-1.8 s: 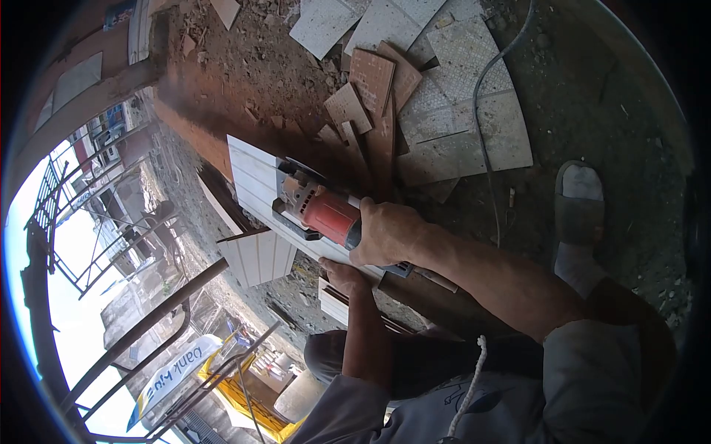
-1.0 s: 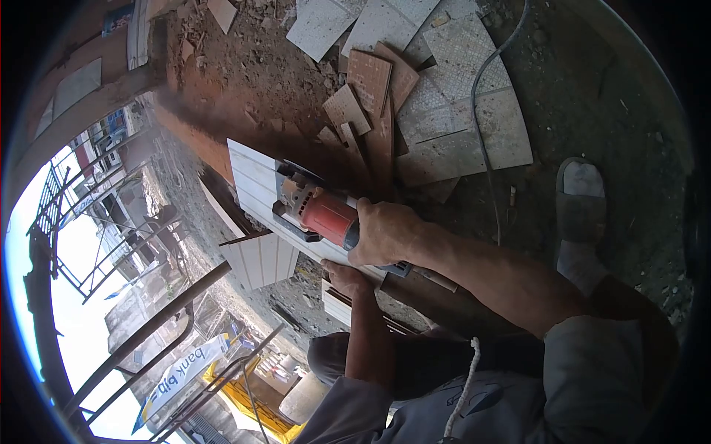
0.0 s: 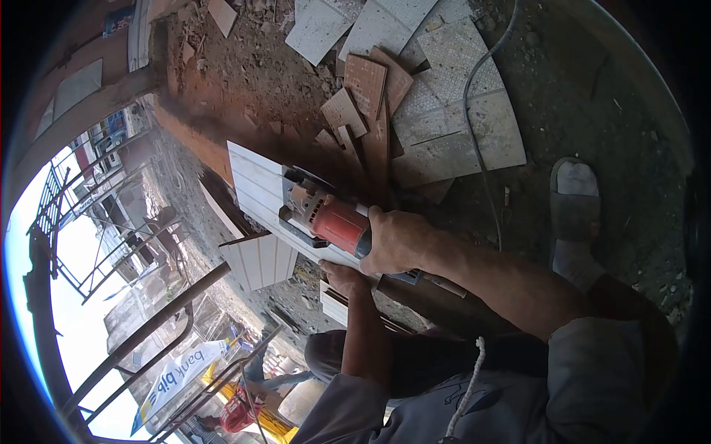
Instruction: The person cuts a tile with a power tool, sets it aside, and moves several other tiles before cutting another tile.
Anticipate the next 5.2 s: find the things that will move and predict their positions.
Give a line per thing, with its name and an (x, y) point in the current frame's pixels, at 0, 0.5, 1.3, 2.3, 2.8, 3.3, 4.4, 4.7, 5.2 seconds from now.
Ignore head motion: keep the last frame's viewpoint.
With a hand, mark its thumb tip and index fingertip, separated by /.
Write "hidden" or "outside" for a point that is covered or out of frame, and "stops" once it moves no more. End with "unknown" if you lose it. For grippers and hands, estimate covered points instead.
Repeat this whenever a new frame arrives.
red angle grinder with guide plate: (334, 222) (321, 214) (334, 222) (344, 227) (344, 226) (347, 228) (348, 230) (352, 230) (356, 232)
right hand: (372, 263)/(384, 225) (357, 255)/(369, 218) (371, 265)/(383, 225) (381, 270)/(395, 229) (381, 270)/(395, 229) (384, 273)/(399, 230) (386, 277)/(404, 232) (390, 277)/(407, 233) unknown

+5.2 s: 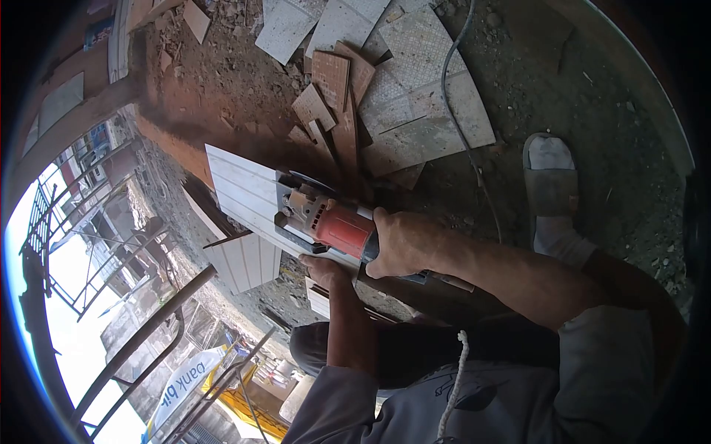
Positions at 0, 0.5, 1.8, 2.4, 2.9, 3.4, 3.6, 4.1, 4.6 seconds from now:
red angle grinder with guide plate: (339, 228) (343, 229) (354, 232) (350, 230) (358, 232) (364, 235) (365, 235) (362, 233) (368, 235)
left hand: (298, 257)/(321, 254) (298, 256)/(321, 252) (298, 255)/(319, 252) (298, 253)/(321, 254) (300, 253)/(320, 254) (316, 254)/(303, 253) (309, 250)/(309, 254) (300, 254)/(320, 253) (301, 254)/(317, 251)

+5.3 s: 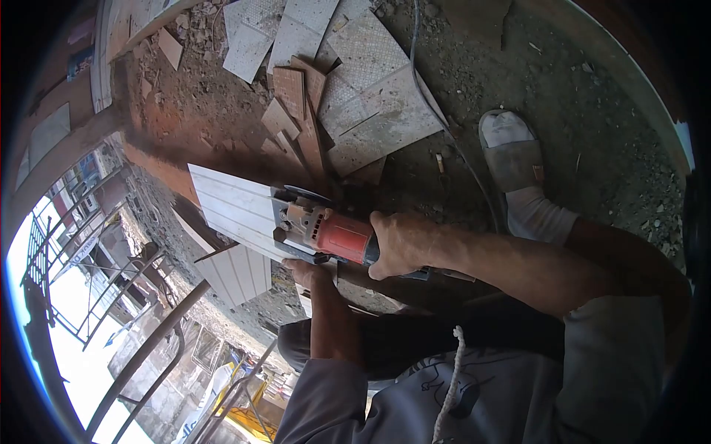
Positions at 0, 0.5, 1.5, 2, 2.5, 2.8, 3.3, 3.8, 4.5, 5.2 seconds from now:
red angle grinder with guide plate: (338, 235) (340, 236) (348, 239) (341, 233) (352, 236) (367, 237) (353, 251) (305, 234) (305, 227) (287, 229)
left hand: (284, 261)/(302, 260) (293, 260)/(296, 262) (293, 257)/(294, 260) (282, 261)/(305, 259) (280, 263)/(303, 261) (281, 263)/(301, 262) (279, 267)/(299, 268) (283, 252)/(279, 270) (271, 260)/(284, 264) (245, 271)/(267, 266)
right hand: (380, 271)/(388, 233) (383, 272)/(391, 233) (387, 276)/(396, 235) (378, 271)/(388, 227) (388, 277)/(397, 227) (400, 279)/(408, 231) (391, 317)/(410, 251) (351, 295)/(375, 235) (349, 275)/(367, 229) (329, 269)/(340, 233)

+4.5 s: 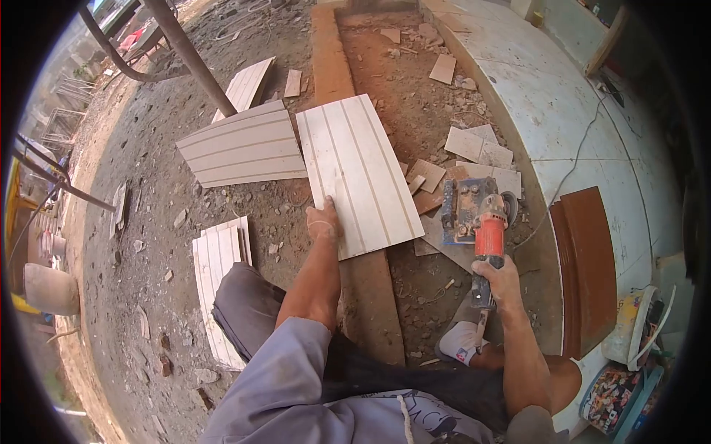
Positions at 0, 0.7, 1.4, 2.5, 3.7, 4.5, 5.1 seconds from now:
red angle grinder with guide plate: (489, 233) (485, 224) (501, 220) (453, 225) (438, 233) (438, 230) (440, 220)
white striped tile: (358, 175) (351, 168) (299, 105) (212, 311) (226, 295) (218, 277) (218, 277)
left hand: (331, 197)/(314, 210) (322, 172)/(316, 193) (248, 100)/(227, 123) (189, 336)/(195, 350) (201, 313)/(205, 325) (183, 297)/(185, 307) (275, 108)/(242, 108)
right hand: (477, 265)/(488, 262) (474, 253)/(481, 250) (485, 246)/(489, 244) (451, 248)/(453, 251) (439, 257)/(441, 257) (435, 253)/(440, 252) (437, 242)/(439, 244)

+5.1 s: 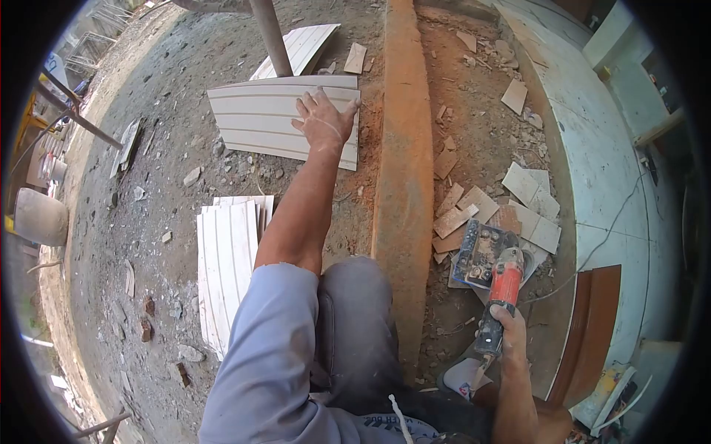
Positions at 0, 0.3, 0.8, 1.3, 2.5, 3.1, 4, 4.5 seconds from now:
red angle grinder with guide plate: (504, 284) (507, 273) (507, 277) (514, 274) (511, 264) (557, 289) (590, 309) (593, 311)
white striped tile: (283, 120) (288, 115) (286, 123) (285, 130) (261, 173) (227, 194) (396, 215) (429, 211)
left hand: (355, 103)/(315, 90) (365, 95)/(320, 77) (362, 119)/(337, 91) (352, 130)/(341, 117) (235, 161)/(237, 159) (168, 167)/(178, 177) (404, 202)/(385, 201) (468, 215)/(457, 207)
right hand: (498, 308)/(494, 307) (499, 298)/(497, 300) (499, 300)/(495, 301) (505, 299)/(502, 300) (502, 294)/(500, 293) (541, 313)/(534, 310) (574, 329)/(567, 323) (576, 334)/(570, 327)

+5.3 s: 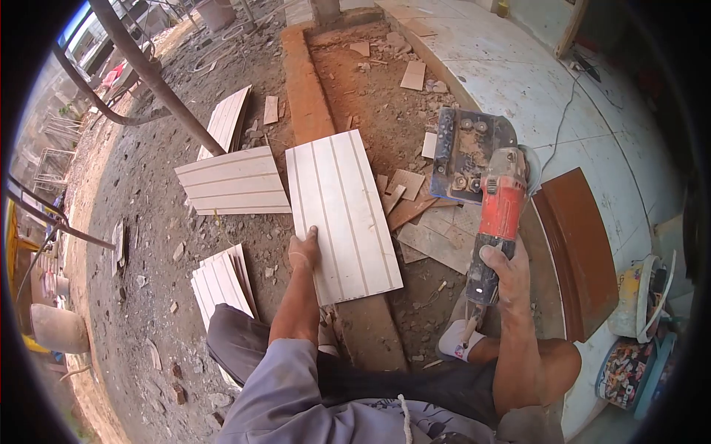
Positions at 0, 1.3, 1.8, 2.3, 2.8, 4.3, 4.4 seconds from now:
red angle grinder with guide plate: (501, 206) (358, 124) (359, 127) (362, 125) stops
white striped tile: (342, 216) (341, 215) (337, 220) (323, 209) (320, 209) stops
left hand: (312, 228)/(296, 237) (318, 222)/(313, 223) (320, 217)/(307, 228) (321, 213)/(304, 230) (319, 214)/(303, 233) stops
right hand: (487, 246)/(490, 232) (355, 142)/(359, 143) (351, 146)/(369, 143) (353, 147)/(371, 142) stops

